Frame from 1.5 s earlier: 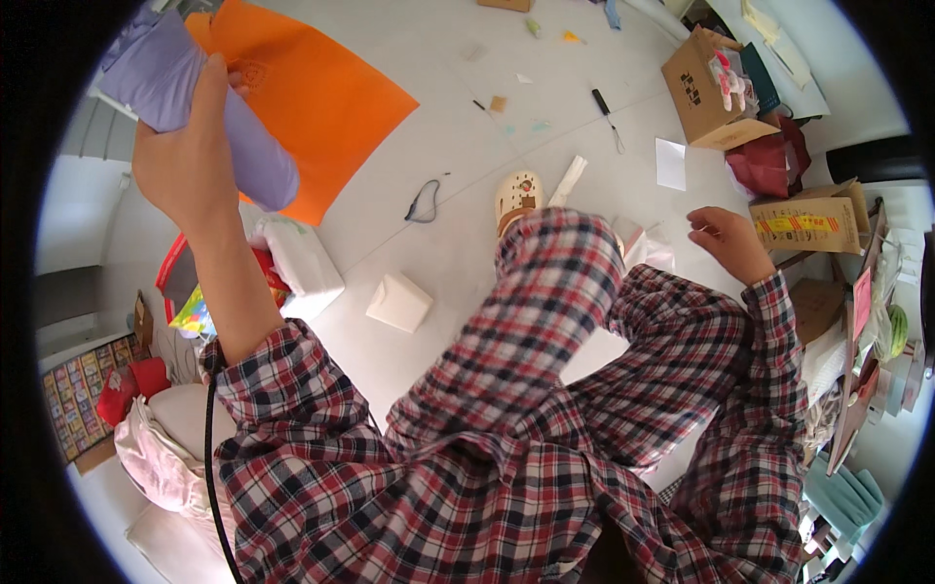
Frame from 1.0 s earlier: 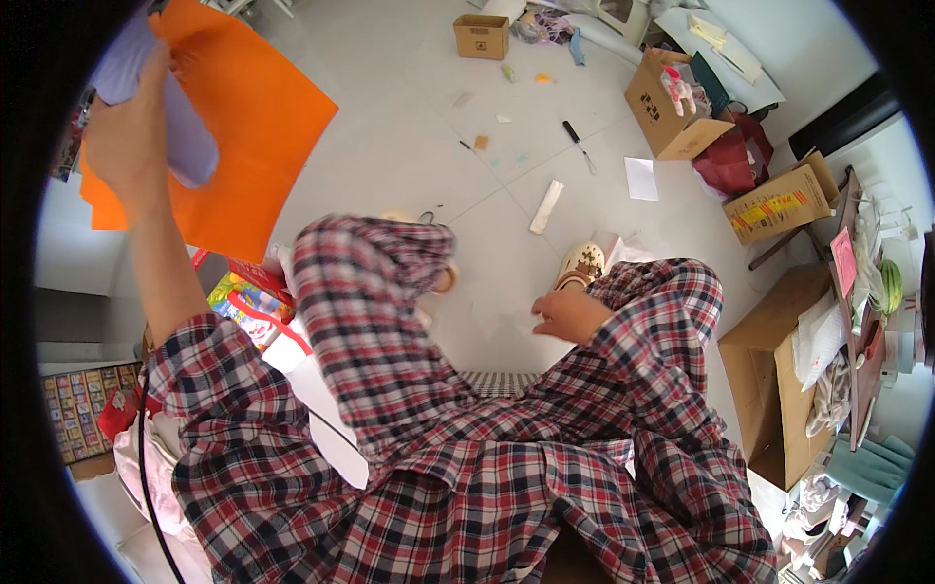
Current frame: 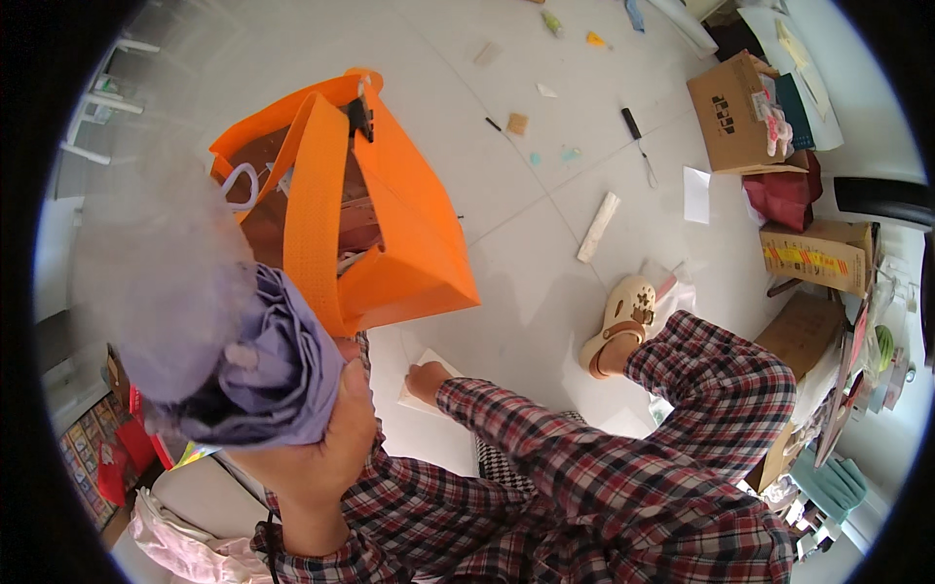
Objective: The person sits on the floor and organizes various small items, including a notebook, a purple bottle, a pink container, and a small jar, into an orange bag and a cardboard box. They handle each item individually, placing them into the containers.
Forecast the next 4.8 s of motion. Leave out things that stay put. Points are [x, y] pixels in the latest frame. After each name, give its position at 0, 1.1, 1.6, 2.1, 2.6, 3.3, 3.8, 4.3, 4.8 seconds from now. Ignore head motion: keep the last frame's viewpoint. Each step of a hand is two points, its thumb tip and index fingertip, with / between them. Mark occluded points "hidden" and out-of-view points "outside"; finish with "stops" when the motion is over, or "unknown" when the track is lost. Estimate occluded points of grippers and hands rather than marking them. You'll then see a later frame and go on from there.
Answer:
folded purple umbrella: [248, 365] [572, 325] [615, 335] [561, 365] [464, 339] [435, 243] [853, 341] [858, 362] [868, 351]
orange tote bag: [365, 212] [616, 277] [625, 280] [563, 275] [558, 287] stops
cream square plastic container: [428, 381] [718, 360] [734, 367] hidden hidden hidden hidden [727, 369] [727, 369]
left hand: [351, 366]/[289, 328] [533, 320]/[507, 293] [555, 339]/[544, 312] [522, 370]/[526, 337] [470, 326]/[453, 307] [418, 256]/[403, 229] [782, 364]/[832, 340] [612, 351]/[638, 316] [472, 338]/[464, 303]
right hand: [420, 388]/[416, 381] [677, 361]/[686, 362] [715, 352]/[719, 344] [611, 302]/[584, 291] [599, 343]/[574, 306] [605, 335]/[621, 307] [793, 359]/[782, 335] [838, 361]/[826, 367] [853, 343]/[845, 347]

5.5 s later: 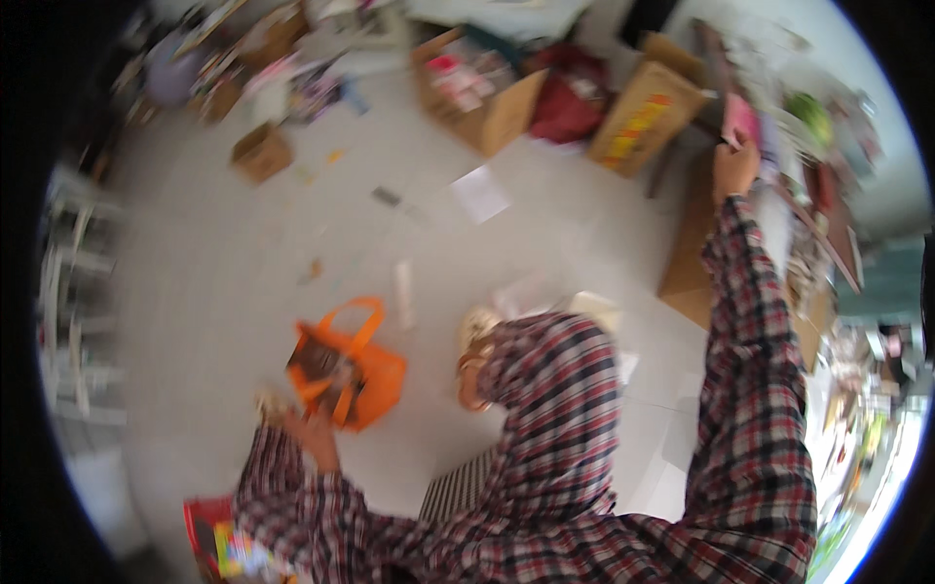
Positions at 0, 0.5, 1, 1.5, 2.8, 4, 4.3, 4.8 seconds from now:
orange tote bag: [348, 375] [353, 366] [367, 358] [365, 362] [373, 305] [241, 345] [321, 215] [479, 200]
left hand: [320, 408]/[291, 404] [315, 377]/[320, 380] [308, 391]/[327, 378] [350, 418]/[375, 403] [381, 355]/[346, 341] [227, 450]/[220, 446] [256, 431]/[242, 419] [234, 381]/[223, 362]
right hand: [717, 144]/[729, 135] [368, 396]/[373, 383] [381, 423]/[379, 415] [336, 373]/[344, 369] [404, 316]/[393, 324] [266, 306]/[266, 297] [363, 199]/[360, 180] [515, 223]/[510, 213]

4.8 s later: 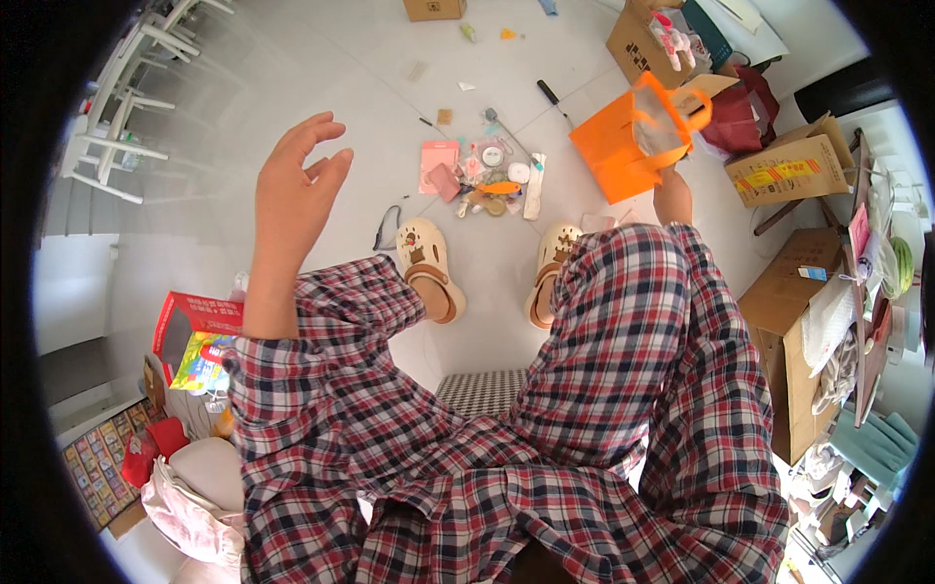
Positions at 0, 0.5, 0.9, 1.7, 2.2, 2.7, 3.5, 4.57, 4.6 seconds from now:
orange tote bag: [631, 142] [661, 165] stops
orange plastic scraper: [497, 187] [497, 187] [494, 196] [403, 213] [399, 181] stops
pale green bead string: hidden [480, 172] [480, 172] [480, 172] [484, 178] [453, 177] [403, 60] [490, 117] [490, 118]
left hand: [339, 151]/[336, 125] [390, 163]/[390, 161] [441, 225]/[443, 229] [418, 209]/[425, 209] [397, 195]/[399, 192] [457, 200]/[467, 203] [405, 73]/[418, 67] [474, 147]/[483, 149] [473, 147]/[482, 148]
right hand: [662, 178]/[661, 167] [545, 184]/[541, 179] [517, 197]/[517, 203] [491, 205]/[493, 206] [500, 204]/[497, 201] [466, 208]/[471, 198] [520, 156]/[524, 155] [664, 85]/[666, 83] [663, 84]/[665, 83]

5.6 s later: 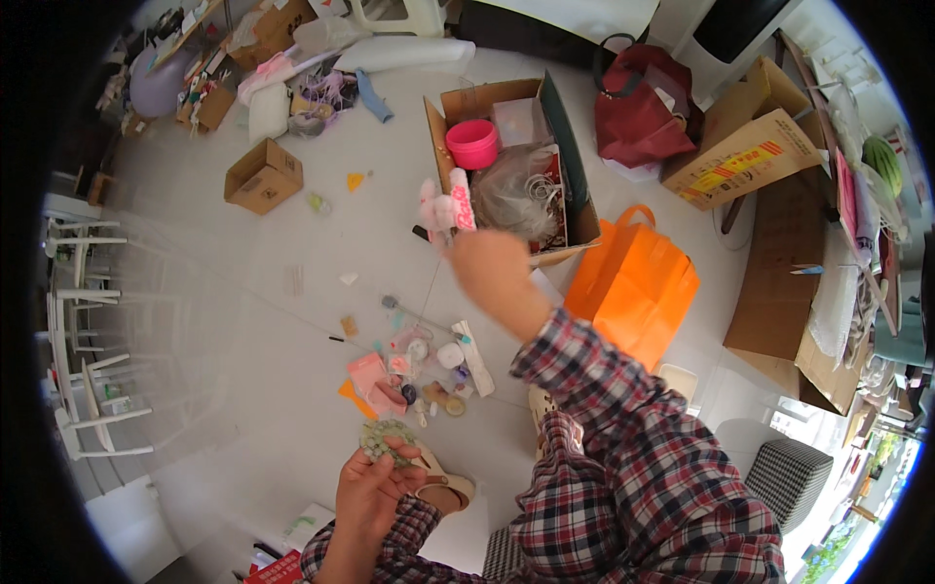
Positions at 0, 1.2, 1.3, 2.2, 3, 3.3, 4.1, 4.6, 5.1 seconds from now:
pale green bead string: [387, 441] [380, 444] [382, 443] [384, 448] [394, 453] [389, 453] [396, 462] [389, 465] [412, 274]
jeweled crown with sheer veil: [519, 194] [523, 124] [520, 121] [499, 134] [521, 184] [504, 194] [504, 194] [504, 166] [525, 140]
left hand: [385, 456]/[394, 441] [377, 460]/[384, 444] [376, 460]/[384, 444] [381, 464]/[387, 451] [392, 470]/[399, 456] [386, 471]/[391, 457] [392, 482]/[397, 466] [385, 484]/[394, 469] [442, 269]/[430, 266]
right hand: [464, 255]/[471, 253] [537, 76]/[537, 79] [527, 73]/[526, 75] [506, 116]/[498, 99] [528, 209]/[548, 221] [503, 258]/[529, 236] [516, 215]/[529, 186] [503, 132]/[510, 120] [574, 81]/[563, 68]

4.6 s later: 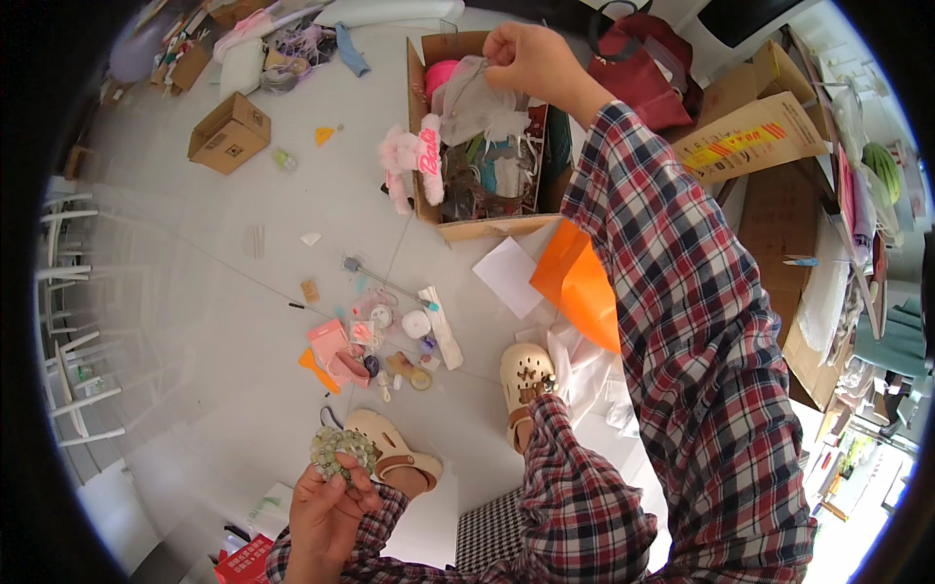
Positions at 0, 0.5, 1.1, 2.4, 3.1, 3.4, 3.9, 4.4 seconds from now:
pale green bead string: [342, 451] [372, 233] [421, 244] [426, 259] stops
jeweled crown with sheer veil: [482, 114] [508, 83] [685, 168] [633, 222] stops
blue and white packet: [504, 168] [504, 168] [504, 168] [504, 168] [501, 163] [499, 159] [479, 169] [477, 166]
flat red printed package: [537, 152] [537, 152] [537, 152] [526, 131] [535, 114] stops
left hand: [337, 474]/[346, 456] [405, 227]/[393, 224] [449, 254]/[431, 250] [449, 259]/[435, 259] [454, 258]/[440, 262] [449, 260]/[436, 264] [444, 262]/[431, 261] [442, 263]/[433, 260]
right hand: [484, 77]/[493, 65] [571, 24]/[559, 12] [829, 218]/[818, 182] [496, 213]/[512, 208] [502, 196]/[509, 190] [504, 184]/[516, 167] [457, 223]/[465, 205] [448, 225]/[459, 201]

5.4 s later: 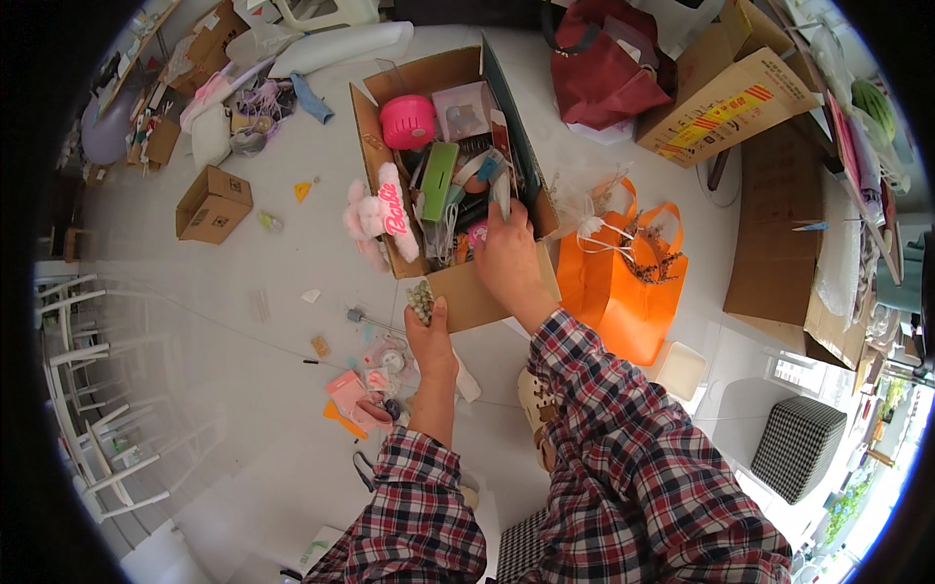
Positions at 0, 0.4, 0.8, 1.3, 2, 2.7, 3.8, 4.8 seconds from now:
pale green bead string: [421, 301] [417, 301] [434, 296] [435, 298] [391, 293] [422, 272] [459, 172] [442, 424]
open cardboard box of accessories: [450, 175] [460, 181] [469, 183] [463, 178] [465, 212] [468, 164] [481, 72] [481, 72]
jeweled crown with sheer veil: [621, 238] [621, 238] [622, 235] [696, 221] [486, 106] [467, 174] [467, 174] hidden
dark red handbag: [608, 66] [608, 66] [608, 66] [608, 66] [608, 66] [608, 66] [597, 194] [510, 273]
tan drawstring pouch: hidden hidden hidden hidden hidden hidden [610, 241] [559, 248]
left hand: [439, 300]/[428, 295] [434, 298]/[426, 296] [454, 288]/[448, 289] [453, 282]/[440, 291] [410, 281]/[406, 287] [453, 258]/[429, 254] [518, 174]/[487, 171] [463, 429]/[439, 393]
right hand: [485, 241]/[497, 204] [613, 263]/[620, 243] [627, 270]/[640, 258] [721, 244]/[707, 238] [534, 74]/[514, 81] [606, 107]/[602, 89] [543, 285]/[539, 277] [586, 241]/[574, 220]

